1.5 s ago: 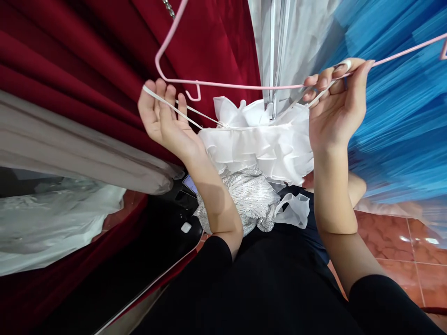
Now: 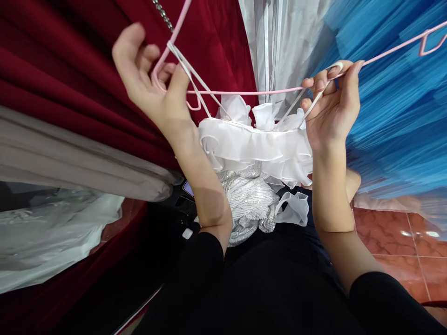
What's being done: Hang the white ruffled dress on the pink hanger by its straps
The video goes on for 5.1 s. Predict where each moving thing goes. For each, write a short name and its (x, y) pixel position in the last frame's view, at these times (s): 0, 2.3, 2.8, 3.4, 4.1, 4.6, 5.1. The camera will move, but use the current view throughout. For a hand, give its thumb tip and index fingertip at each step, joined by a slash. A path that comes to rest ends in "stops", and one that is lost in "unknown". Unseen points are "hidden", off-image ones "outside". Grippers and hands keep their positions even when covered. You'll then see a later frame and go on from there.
pink plastic hanger: (293, 51) (292, 20) (255, 19) (271, 25) (286, 26) (286, 24) (293, 16)
white ruffled dress: (253, 156) (269, 142) (256, 141) (254, 138) (269, 128) (265, 130) (270, 126)
left hand: (177, 69)/(144, 38) (146, 66)/(154, 68) (141, 72)/(157, 71) (230, 184)/(220, 172) (266, 168)/(264, 164) (239, 159)/(240, 157) (221, 91)/(217, 87)

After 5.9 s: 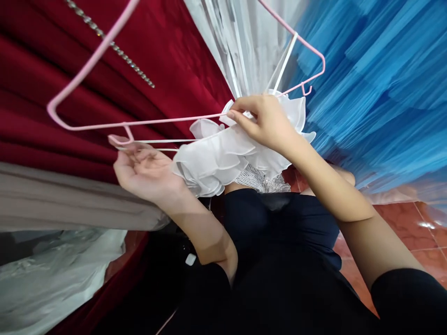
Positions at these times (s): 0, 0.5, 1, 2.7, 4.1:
pink plastic hanger: (206, 61) (201, 68) (199, 67) (203, 76) (209, 74)
white ruffled dress: (241, 154) (260, 148) (245, 161) (251, 162) (239, 164)
left hand: (124, 146)/(120, 131) (183, 108)/(203, 123) (178, 100)/(207, 123) (182, 101)/(203, 126) (129, 148)/(132, 135)
right hand: (228, 111)/(229, 119) (276, 91)/(274, 73) unknown

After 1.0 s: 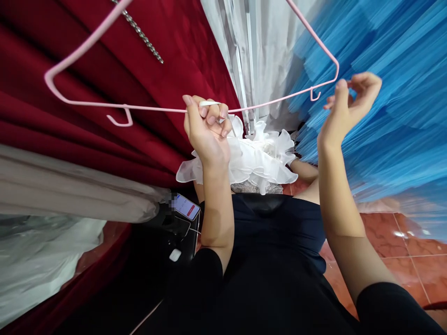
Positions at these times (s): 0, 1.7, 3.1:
pink plastic hanger: (206, 54) (209, 64) (216, 64)
left hand: (179, 86)/(208, 115) (183, 89)/(204, 118) (118, 133)/(123, 119)

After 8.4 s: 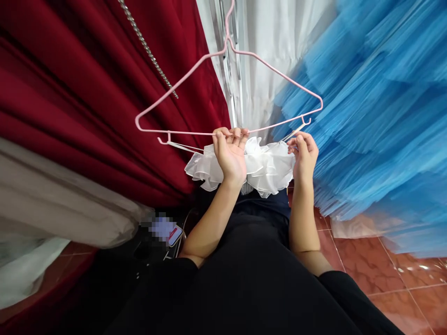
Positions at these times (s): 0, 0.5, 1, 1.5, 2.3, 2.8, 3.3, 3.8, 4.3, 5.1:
pink plastic hanger: (230, 88) (225, 87) (225, 87) (233, 88) (245, 88) (247, 88) (248, 88) (238, 89) (217, 91) (223, 90)
white ruffled dress: (246, 167) (240, 168) (244, 168) (239, 173) (239, 173) (240, 172) (234, 172) (238, 171) (243, 172) (242, 172)
left hand: (219, 129)/(228, 136) (207, 123)/(217, 131) (212, 125)/(221, 134) (218, 127)/(227, 134) (184, 145)/(185, 142) (189, 144)/(195, 144) (162, 137)/(163, 134) (199, 137)/(206, 132) (190, 126)/(203, 137) (186, 122)/(200, 135)
right hand: (300, 136)/(296, 135) (299, 131)/(292, 139) (317, 122)/(312, 121) (287, 133)/(281, 131) (282, 124)/(263, 130) (284, 126)/(263, 131) (290, 123)/(266, 128) (279, 123)/(258, 128) (303, 139)/(304, 124) (296, 132)/(289, 132)

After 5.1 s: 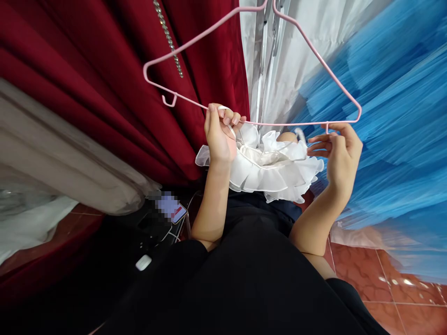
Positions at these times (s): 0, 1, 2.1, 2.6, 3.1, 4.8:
left hand: (211, 100)/(223, 118) (220, 104)/(231, 120) (219, 102)/(229, 119) (215, 102)/(226, 118) (221, 102)/(230, 118) unknown
right hand: (333, 130)/(324, 128) (307, 148)/(310, 144) (321, 147)/(318, 141) (328, 123)/(324, 121) (289, 122)/(287, 124) (264, 124)/(265, 126)

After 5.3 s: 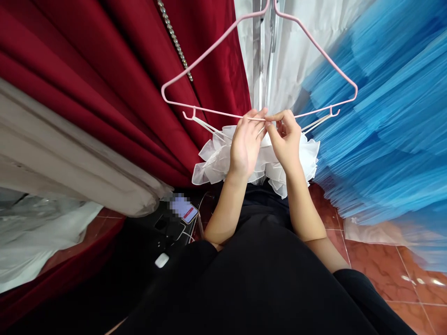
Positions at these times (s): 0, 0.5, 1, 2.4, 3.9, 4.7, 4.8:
pink plastic hanger: (262, 65) (262, 67) (259, 66) (268, 64) (280, 64) (255, 66) (257, 65)
left hand: (249, 118)/(258, 117) (233, 109)/(241, 126) (235, 109)/(240, 126) (241, 114)/(249, 119) (185, 115)/(184, 109) (214, 109)/(232, 120) (213, 109)/(231, 121)
right hand: (269, 122)/(266, 123) (343, 136)/(347, 135) (310, 138)/(307, 138) (316, 107)/(289, 119) (321, 96)/(305, 118) (336, 127)/(341, 109) (340, 128)/(346, 109)

